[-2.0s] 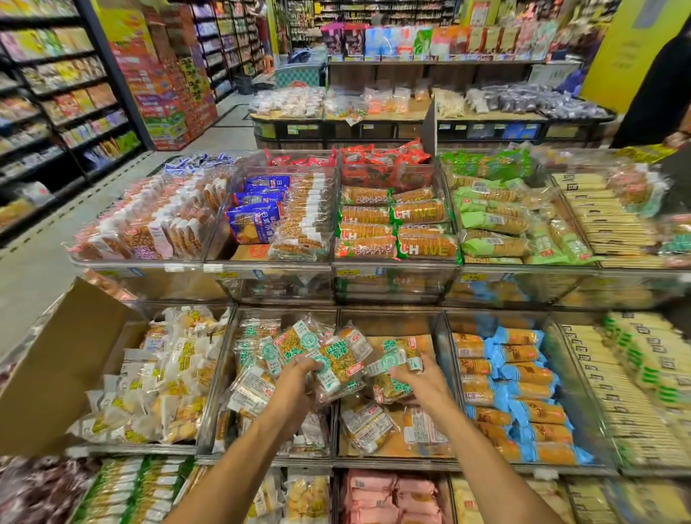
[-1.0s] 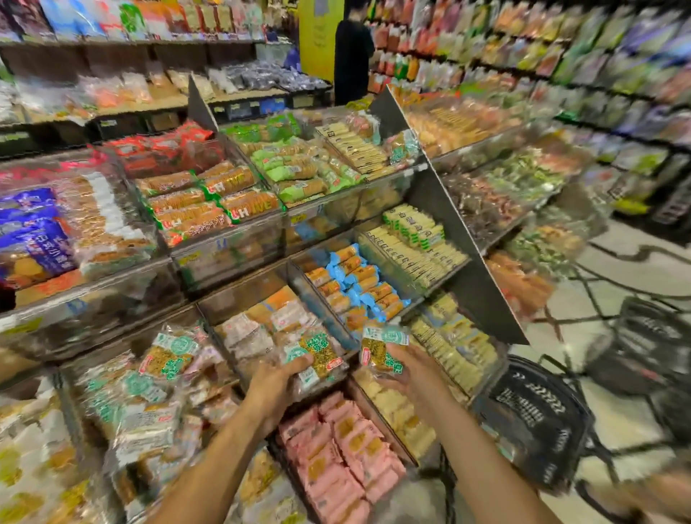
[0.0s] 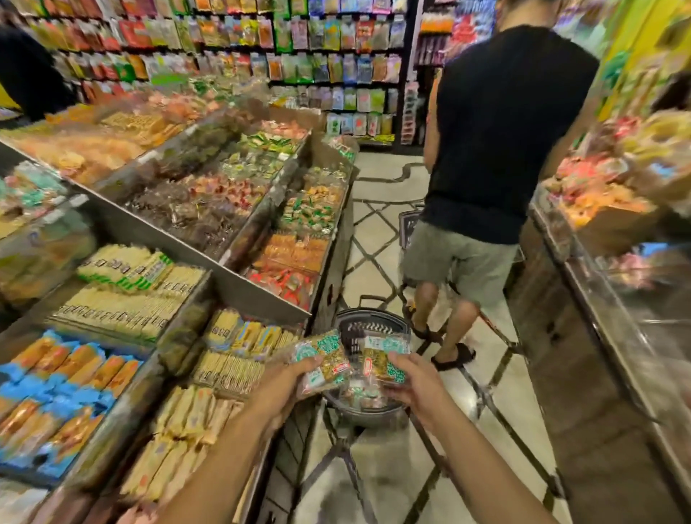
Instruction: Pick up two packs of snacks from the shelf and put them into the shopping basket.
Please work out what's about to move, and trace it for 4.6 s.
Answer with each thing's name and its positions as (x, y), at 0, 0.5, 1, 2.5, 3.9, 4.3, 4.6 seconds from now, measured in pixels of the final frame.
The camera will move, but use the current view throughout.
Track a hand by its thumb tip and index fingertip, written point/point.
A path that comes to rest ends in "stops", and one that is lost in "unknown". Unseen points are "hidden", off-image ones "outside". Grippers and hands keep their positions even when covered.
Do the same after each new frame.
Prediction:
green-label snack pack: (322, 362) (358, 298) (359, 309) (351, 399) (353, 388) (353, 388) hidden
green-label snack pack: (384, 359) (413, 314) (409, 330) (370, 408) (373, 387) (373, 387) hidden
left hand: (325, 360)/(315, 358) (361, 309)/(352, 304) (358, 320)/(351, 323) (350, 403)/(342, 398) (370, 277)/(357, 275) (290, 244)/(270, 246) (182, 272)/(154, 272)
right hand: (384, 357)/(387, 358) (414, 312)/(415, 314) (406, 322)/(410, 337) (372, 405)/(379, 406) (383, 277)/(392, 272) (308, 238)/(314, 226) (214, 259)/(220, 242)

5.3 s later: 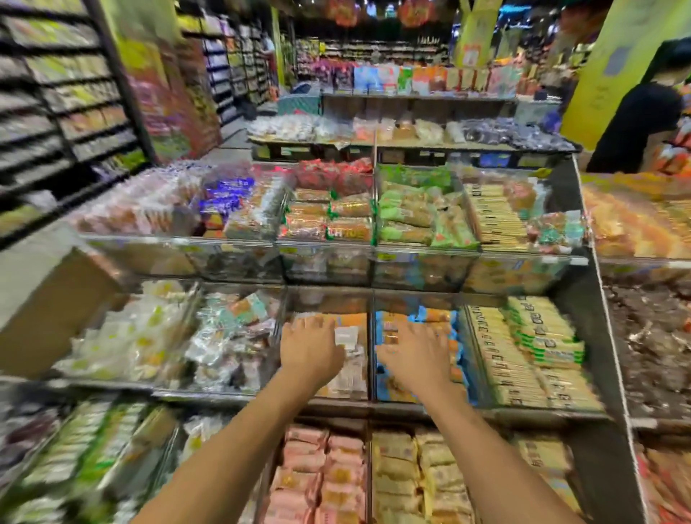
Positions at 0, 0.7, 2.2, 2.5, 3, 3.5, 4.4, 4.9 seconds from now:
purple-label snack pack: hidden (342, 334) (345, 336) (353, 329) (362, 323) (359, 324) stops
green-label snack pack: hidden (304, 318) (306, 306) (308, 311) (315, 304) (327, 295) stops
green-label snack pack: hidden (303, 373) (303, 373) (303, 373) (303, 373) (303, 373) (310, 334) (315, 342)
left hand: (341, 344)/(329, 327) (297, 355)/(296, 337) (316, 332)/(315, 322) (311, 329)/(304, 319) (319, 335)/(295, 307) (301, 344)/(284, 317) (316, 327)/(308, 348) (321, 360)/(329, 356)
right hand: (376, 345)/(392, 325) (341, 359)/(346, 330) (355, 335)/(357, 331) (356, 325)/(361, 325) (365, 319)/(362, 322) stops

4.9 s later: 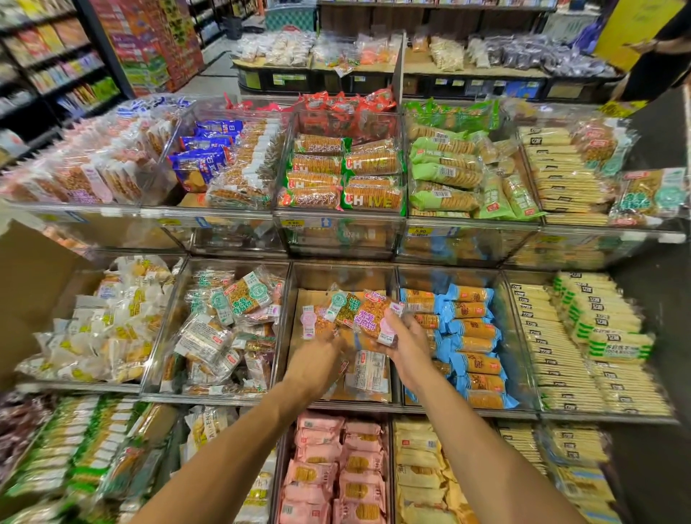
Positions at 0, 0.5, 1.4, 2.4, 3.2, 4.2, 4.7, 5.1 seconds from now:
purple-label snack pack: (377, 318) (380, 317) (385, 316) (384, 314) (383, 315) (271, 362) (62, 478) outside
purple-label snack pack: (368, 372) (373, 370) (336, 346) (344, 343) (336, 337) (182, 386) outside outside
green-label snack pack: (335, 357) (318, 376) (318, 376) (318, 376) (318, 376) (318, 376) (318, 376) hidden
left hand: (335, 354)/(344, 349) (383, 393)/(365, 341) (323, 342)/(313, 327) (342, 340)/(320, 323) (340, 346)/(321, 329) (188, 398)/(179, 403) outside outside
right hand: (385, 313)/(383, 312) (389, 313)/(385, 312) (392, 312)/(385, 313) (391, 314)/(385, 315) (392, 315)/(386, 315) (268, 351)/(275, 341) (34, 492)/(80, 453) outside

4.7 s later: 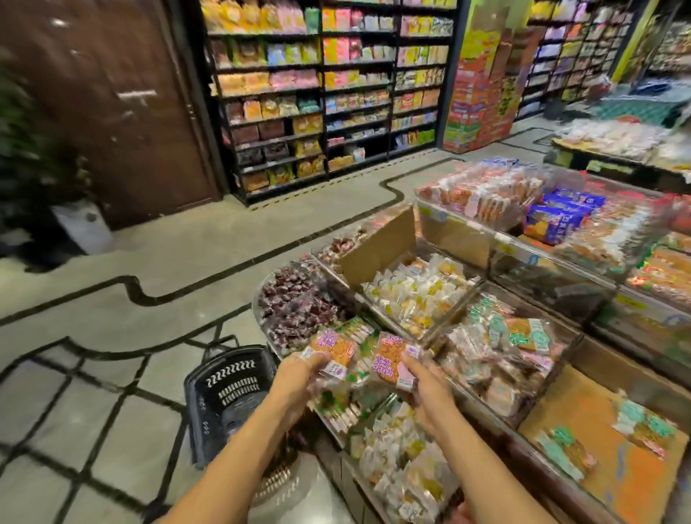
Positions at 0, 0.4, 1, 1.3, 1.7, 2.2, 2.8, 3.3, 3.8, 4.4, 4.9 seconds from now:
purple-label snack pack: (395, 360) (276, 352) (195, 331) (187, 325) (192, 329) (230, 378) (260, 436) (260, 436) (260, 438) stops
purple-label snack pack: (331, 352) (206, 360) (130, 356) (132, 352) (146, 348) (205, 396) (236, 446) (238, 443) (239, 448) stops
left hand: (329, 362)/(331, 365) (207, 365)/(207, 367) (131, 361)/(129, 360) (134, 357)/(135, 359) (146, 350)/(144, 355) (204, 393)/(199, 407) (236, 451)/(227, 447) (237, 445)/(225, 444) (234, 449)/(232, 454) (236, 449)/(234, 441) (239, 449)/(235, 442)
right hand: (393, 355)/(399, 354) (281, 350)/(279, 349) (198, 329)/(198, 331) (192, 326)/(191, 329) (196, 328)/(198, 334) (230, 376)/(242, 380) (260, 435)/(266, 434) (260, 433)/(267, 437) (261, 436)/(267, 435) stops

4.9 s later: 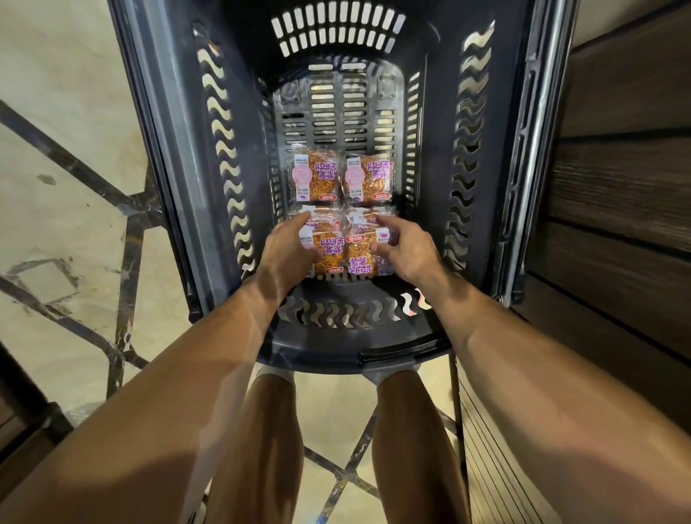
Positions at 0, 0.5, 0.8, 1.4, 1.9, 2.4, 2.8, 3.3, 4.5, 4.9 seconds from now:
left hand: (319, 251)/(308, 211) (314, 249)/(287, 188) unknown
right hand: (378, 246)/(383, 216) (377, 235)/(403, 175) unknown

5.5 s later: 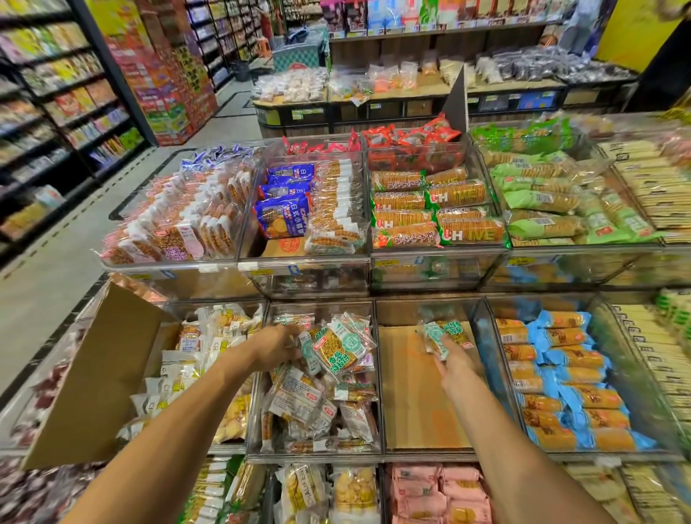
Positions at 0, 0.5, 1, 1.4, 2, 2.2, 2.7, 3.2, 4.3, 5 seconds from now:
green-label snack pack: (446, 337) (440, 345) (437, 345) (432, 346) (427, 341) (421, 332) (460, 376) outside hidden outside
green-label snack pack: (306, 348) (307, 327) (337, 335) (344, 342) (331, 347) (336, 344) (373, 373) (477, 502) hidden outside
left hand: (300, 351)/(298, 333) (292, 321)/(297, 323) (333, 332)/(320, 332) (340, 342)/(316, 336) (330, 347)/(323, 349) (336, 345)/(330, 344) (388, 371)/(370, 361) (488, 502)/(490, 488) outside outside
right hand: (441, 336)/(446, 341) (435, 347)/(439, 350) (435, 347)/(439, 349) (428, 351)/(434, 347) (423, 344)/(423, 342) (417, 330)/(424, 331) (467, 368)/(456, 368) outside unknown

